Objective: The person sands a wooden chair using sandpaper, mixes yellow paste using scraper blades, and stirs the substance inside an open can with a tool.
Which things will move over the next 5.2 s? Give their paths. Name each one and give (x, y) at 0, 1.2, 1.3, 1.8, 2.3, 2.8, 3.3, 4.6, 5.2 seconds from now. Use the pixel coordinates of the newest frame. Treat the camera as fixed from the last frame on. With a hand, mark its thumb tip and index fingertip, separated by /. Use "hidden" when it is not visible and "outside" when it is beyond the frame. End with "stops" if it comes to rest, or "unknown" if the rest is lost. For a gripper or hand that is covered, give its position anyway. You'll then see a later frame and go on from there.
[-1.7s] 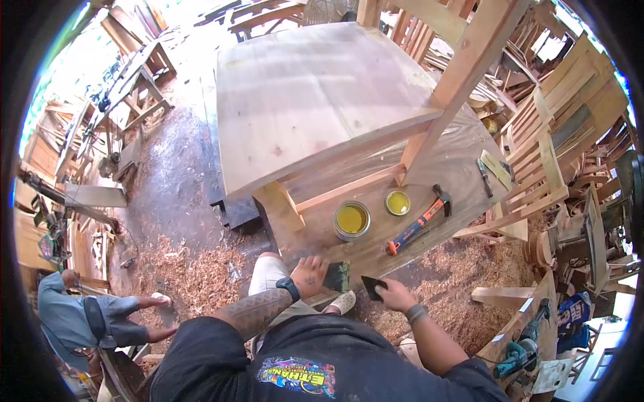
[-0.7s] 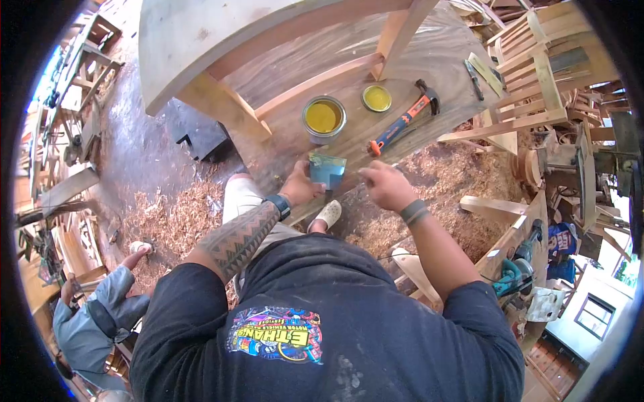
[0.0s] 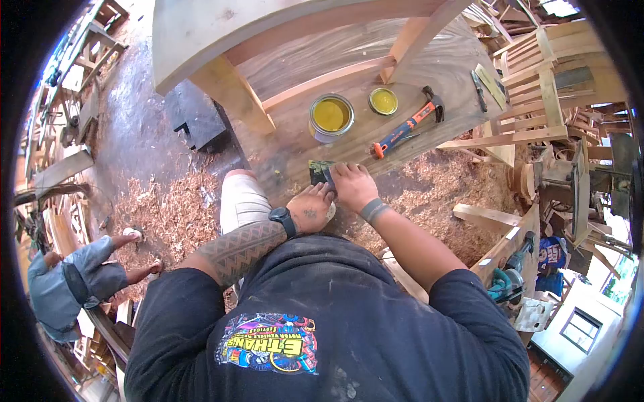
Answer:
dark metal scraper blade: (331, 176) (317, 175) (320, 182) (354, 164) (349, 184) (351, 173) (358, 186) (350, 172) (326, 175)
left hand: (326, 218)/(331, 193) (327, 217)/(329, 195) (326, 219)/(328, 195) (325, 222)/(329, 192) (323, 221)/(329, 193) (323, 221)/(330, 192) (322, 223)/(329, 193) (321, 223)/(329, 193) (315, 213)/(316, 187)
right hand: (338, 187)/(336, 172) (328, 181)/(324, 175) (328, 183)/(324, 177) (368, 169)/(359, 162) (363, 180)/(355, 174) (353, 185)/(354, 187) (359, 185)/(359, 171) (347, 166)/(348, 155) (326, 168)/(329, 160)

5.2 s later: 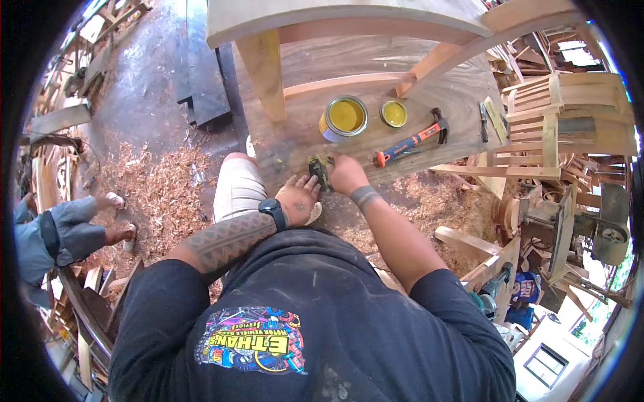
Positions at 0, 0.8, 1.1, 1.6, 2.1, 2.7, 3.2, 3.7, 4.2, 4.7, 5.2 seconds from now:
dark metal scraper blade: (317, 172) (315, 172) (314, 172) (303, 172) (303, 176) (309, 172) (316, 169) (313, 173) (319, 169) (323, 161) (323, 169)
dark metal scraper blade: (328, 173) (330, 164) (325, 164) (305, 163) (305, 167) (317, 174) (337, 180) (324, 166) (358, 191) (314, 186) (352, 204)
left hand: (310, 209)/(315, 183) (304, 216)/(316, 184) (303, 217)/(315, 184) (301, 217)/(315, 185) (303, 213)/(314, 188) (304, 207)/(308, 185) (306, 208)/(310, 185) (309, 207)/(311, 186) (307, 194)/(314, 177) (294, 173)/(315, 164) (310, 177)/(318, 162)
right hand: (330, 166)/(333, 159) (325, 158)/(322, 150) (319, 157)/(319, 150) (309, 160)/(305, 153) (307, 164)/(303, 160) (318, 169)/(315, 165) (337, 176)/(335, 166) (324, 163)/(327, 153) (357, 187)/(359, 177) (320, 180)/(319, 176) (347, 199)/(349, 191)

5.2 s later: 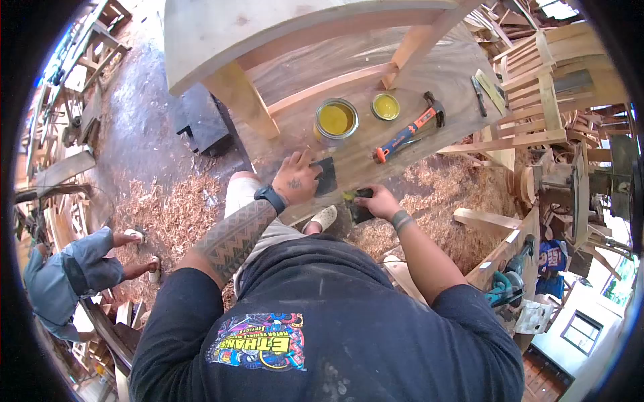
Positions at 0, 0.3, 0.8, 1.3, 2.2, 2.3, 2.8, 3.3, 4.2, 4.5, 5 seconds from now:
dark metal scraper blade: (324, 176) (326, 176) (332, 180) (337, 168) (330, 168) (330, 168) (327, 168) stops
dark metal scraper blade: (359, 205) (349, 200) (371, 187) (366, 181) (357, 177) (354, 174) (356, 173) (338, 178) (327, 181) (322, 179) (343, 186)
left hand: (312, 186)/(318, 170) (322, 196)/(319, 170) (323, 179)/(320, 172) (326, 189)/(330, 166) (318, 179)/(325, 148) (319, 177)/(325, 147) (313, 175)/(323, 149) (314, 182)/(321, 149) (307, 182)/(322, 150) stops
right hand: (353, 201)/(355, 192) (345, 194)/(347, 185) (369, 180)/(370, 172) (367, 174)/(372, 167) (357, 171)/(357, 160) (354, 169)/(354, 159) (352, 167)/(353, 161) (340, 171)/(339, 165) (332, 176)/(332, 167) (328, 176)/(329, 169) (342, 180)/(342, 170)

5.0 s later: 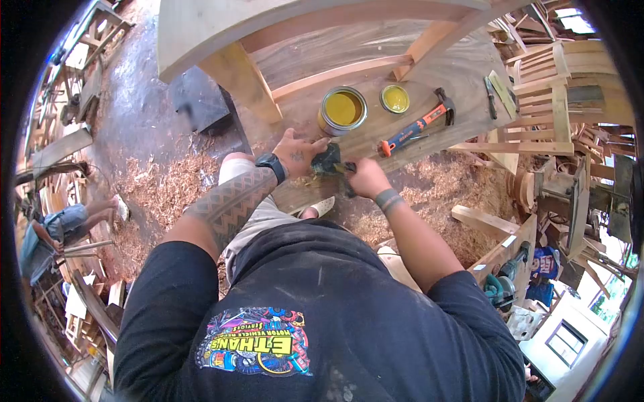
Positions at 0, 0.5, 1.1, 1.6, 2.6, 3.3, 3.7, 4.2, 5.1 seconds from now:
dark metal scraper blade: (326, 158) (326, 156) (325, 156) (323, 156) (325, 159) (321, 160) (326, 154) (322, 158) (314, 164)
dark metal scraper blade: (345, 178) (337, 176) (343, 174) (329, 174) (343, 181) (330, 170) (314, 179) (334, 176) (323, 168)
left hand: (308, 172)/(327, 140) (307, 174)/(326, 140) (309, 170)/(328, 141) (306, 168)/(327, 139) (310, 164)/(327, 140) (304, 160)/(327, 139) stops
right hand: (345, 172)/(345, 162) (341, 174)/(335, 164) (340, 171)/(338, 161) (332, 169)/(329, 160) (338, 174)/(338, 167) (329, 166)/(327, 159) (321, 173)/(319, 165) (331, 174)/(328, 165) (320, 166)/(317, 162)

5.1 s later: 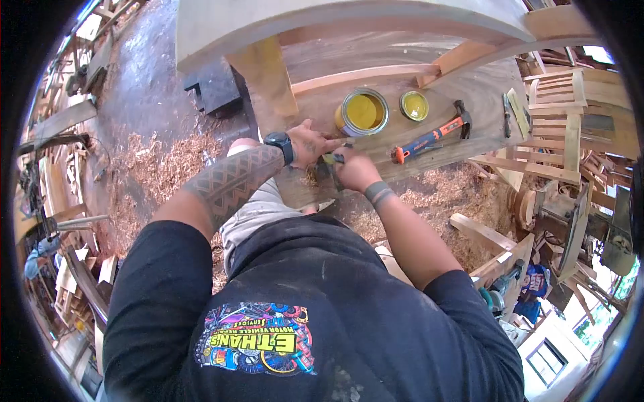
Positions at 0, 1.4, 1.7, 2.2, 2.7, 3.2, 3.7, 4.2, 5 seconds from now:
dark metal scraper blade: (326, 164) (328, 163) (331, 162) (338, 153) (331, 157) (338, 161) (338, 160) (333, 156) (333, 159)
dark metal scraper blade: (335, 169) (349, 167) (358, 168) (324, 173) (342, 161) (365, 169) (363, 178) (342, 176) (345, 171)
left hand: (314, 158)/(342, 143) (314, 155)/(344, 141) (315, 152)/(345, 141) (328, 150)/(341, 142) (314, 181)/(326, 163) (320, 171)/(330, 145) stops
right hand: (332, 167)/(329, 161) (350, 163)/(348, 155) (352, 163)/(352, 153) (327, 167)/(327, 161) (347, 155)/(351, 143) (363, 166)/(356, 159) (362, 172)/(354, 164) (349, 169)/(344, 160) (347, 165)/(346, 158)

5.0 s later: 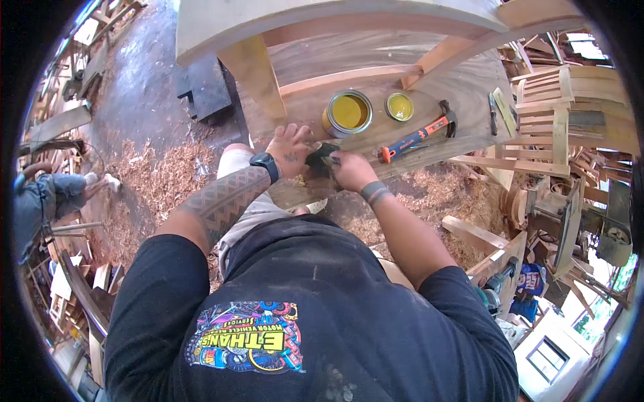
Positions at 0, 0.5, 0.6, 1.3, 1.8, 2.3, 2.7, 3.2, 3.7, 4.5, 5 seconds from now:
dark metal scraper blade: (320, 159) (321, 156) (320, 156) (319, 161) (327, 174) (318, 161) (327, 180) (324, 184) (373, 188) (366, 189) (360, 188)
dark metal scraper blade: (332, 171) (321, 168) (330, 169) (336, 167) (328, 151) (262, 166) (268, 175) (273, 175) (306, 173) (327, 177) (335, 179)
left hand: (305, 169)/(315, 148) (303, 168)/(315, 147) (303, 166)/(315, 146) (297, 163)/(313, 146) (308, 161)/(310, 140) (250, 157)/(255, 155) (255, 166)/(259, 166) (262, 167)/(267, 162) (296, 173)/(294, 158) (318, 166)/(321, 157) (324, 187)/(336, 167)
right hand: (334, 164)/(333, 158) (328, 165)/(327, 155) (333, 165)/(331, 156) (333, 163)/(334, 155) (325, 158)/(323, 153) (319, 182)/(330, 145) (347, 205)/(340, 182) (341, 196)/(331, 183) (382, 185)/(378, 178) (370, 181)/(368, 176) (361, 180)/(362, 180)

